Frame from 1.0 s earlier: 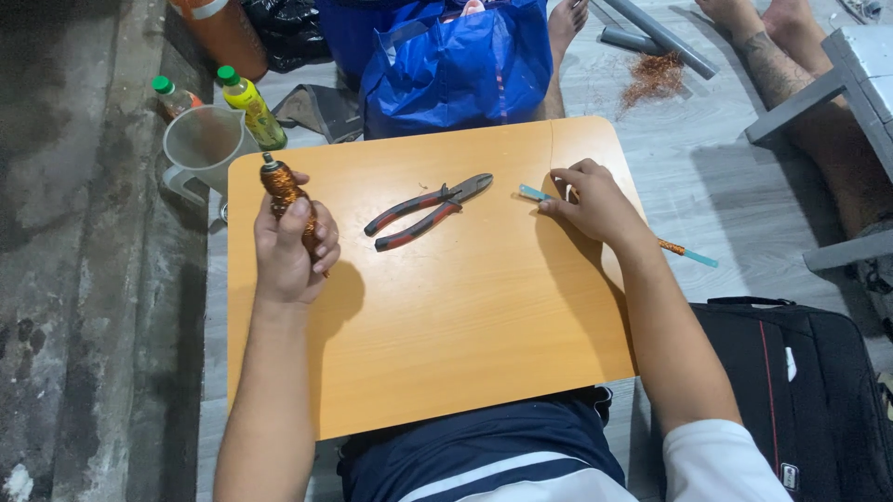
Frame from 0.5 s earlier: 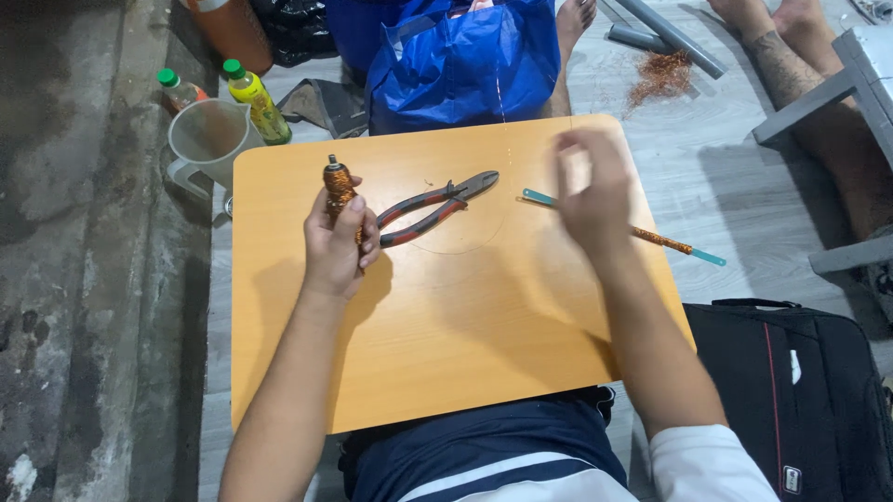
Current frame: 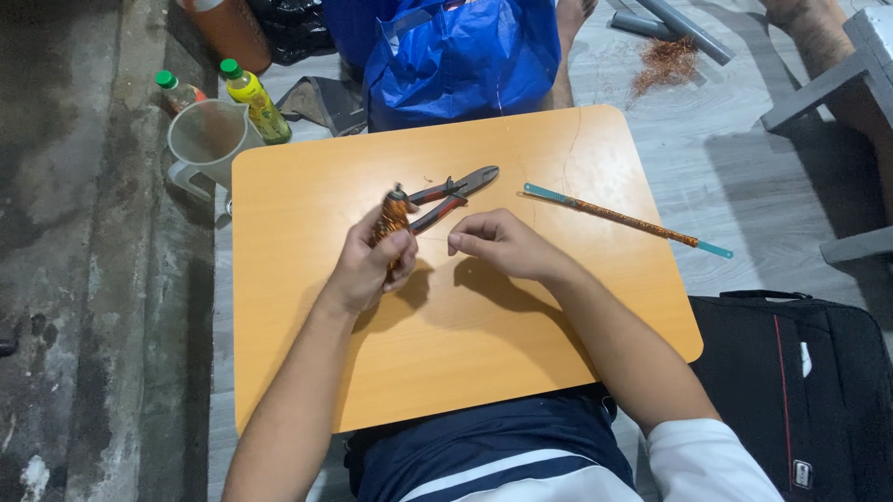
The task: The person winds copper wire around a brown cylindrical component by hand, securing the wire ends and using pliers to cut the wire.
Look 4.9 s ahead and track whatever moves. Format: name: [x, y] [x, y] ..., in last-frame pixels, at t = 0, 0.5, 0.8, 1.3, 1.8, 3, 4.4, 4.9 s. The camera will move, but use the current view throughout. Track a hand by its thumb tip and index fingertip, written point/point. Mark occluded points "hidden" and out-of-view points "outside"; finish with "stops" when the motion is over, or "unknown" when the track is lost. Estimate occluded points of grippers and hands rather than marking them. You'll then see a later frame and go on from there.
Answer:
copper-wound cylindrical component: [392, 230] [450, 299] [452, 293] [424, 236] [427, 239] [432, 230] stops
thin loose copper wire strand: [534, 209] [528, 175] [528, 173] [512, 198] [512, 199] [515, 198] [503, 203] [499, 206]
left hand: [411, 231]/[415, 211] [448, 325]/[448, 290] [458, 321]/[451, 288] [436, 269]/[411, 237] [445, 261]/[429, 241] [442, 245]/[441, 228] [417, 214]/[424, 225] [427, 224]/[414, 219]
right hand: [455, 238]/[445, 248] [462, 253]/[457, 263] [459, 262]/[458, 271] [449, 267]/[444, 274] [450, 265]/[442, 280] [453, 250]/[455, 264] [452, 238]/[447, 253] [447, 247]/[445, 261]

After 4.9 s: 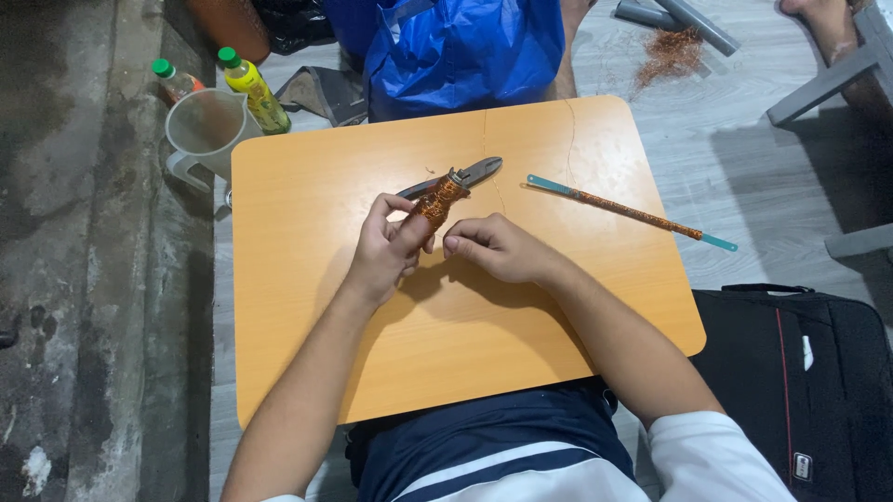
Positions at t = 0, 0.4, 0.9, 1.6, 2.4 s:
thin loose copper wire strand: [500, 198] [496, 198] [485, 198] [479, 199] [477, 199]
left hand: [426, 217]/[414, 211] [431, 216]/[427, 214] [404, 196]/[408, 211] [417, 207]/[417, 215] [424, 210]/[424, 212]

